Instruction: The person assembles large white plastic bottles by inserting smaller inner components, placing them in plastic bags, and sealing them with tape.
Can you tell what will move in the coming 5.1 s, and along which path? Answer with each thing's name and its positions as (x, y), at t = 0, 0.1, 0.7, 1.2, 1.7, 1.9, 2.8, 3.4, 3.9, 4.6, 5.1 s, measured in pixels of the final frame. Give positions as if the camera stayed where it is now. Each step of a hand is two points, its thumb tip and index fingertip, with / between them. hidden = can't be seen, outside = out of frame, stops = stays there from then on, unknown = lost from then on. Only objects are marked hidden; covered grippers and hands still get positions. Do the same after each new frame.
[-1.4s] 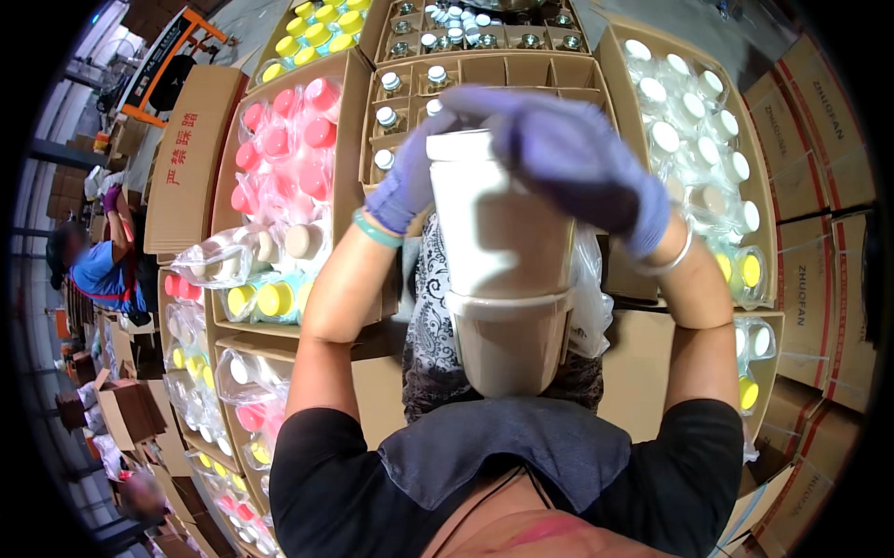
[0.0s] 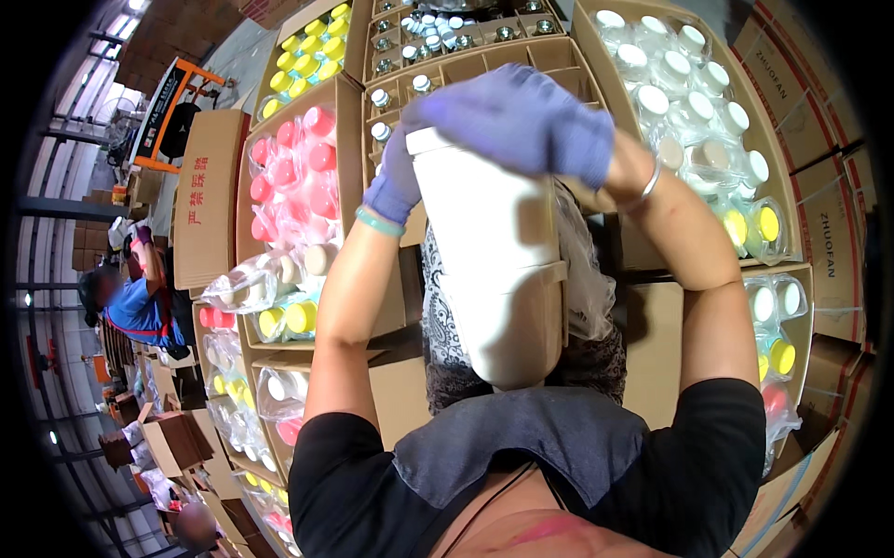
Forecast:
large white plastic bottle: (496, 254) (499, 240) (476, 260) (493, 222) (474, 251) (480, 219) (482, 260) (472, 236) (488, 252) (481, 223) (488, 323)
left hand: (427, 124)/(444, 114) (386, 110)/(436, 104) (397, 117)/(449, 107) (390, 106)/(450, 100) (400, 104)/(462, 106) (378, 96)/(447, 98) (407, 147)/(416, 131) (374, 111)/(438, 99) (374, 101)/(451, 104) (327, 116)/(423, 113) (318, 130)/(410, 134)
right hand: (448, 133)/(413, 109) (487, 112)/(447, 100) (441, 134)/(418, 123) (502, 124)/(458, 110) (452, 191)/(405, 150) (482, 132)/(434, 114) (419, 178)/(403, 162) (441, 176)/(403, 143) (410, 191)/(363, 150) (467, 177)/(401, 155) (347, 286)/(314, 210)

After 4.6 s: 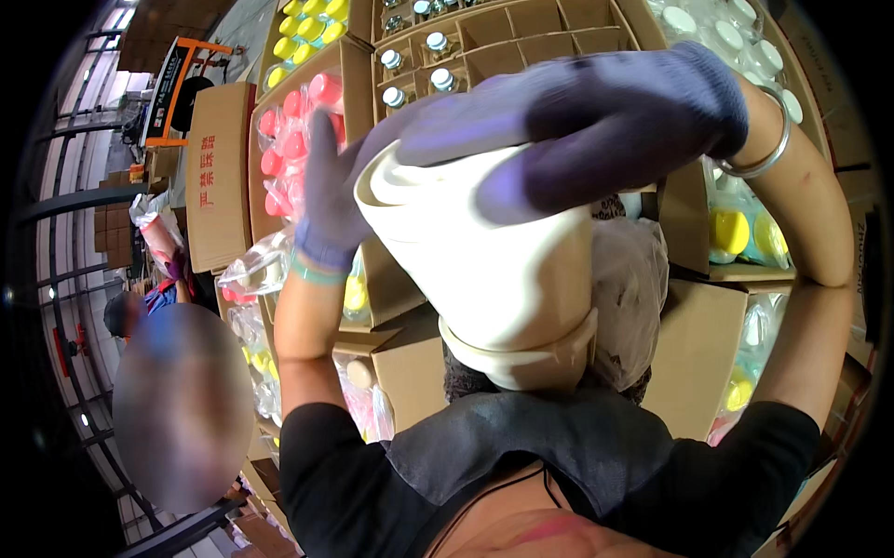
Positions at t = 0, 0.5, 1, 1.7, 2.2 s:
large white plastic bottle: (496, 258) (495, 378) (474, 326) (453, 350) (475, 438)
left hand: (306, 111)/(427, 96) (295, 132)/(412, 123) (336, 101)/(444, 95) (412, 369)/(392, 175) (475, 439)/(360, 241)
right hand: (465, 243)/(386, 179) (315, 398)/(283, 265) (326, 302)/(324, 245) (429, 328)/(403, 224) (463, 430)/(388, 360)

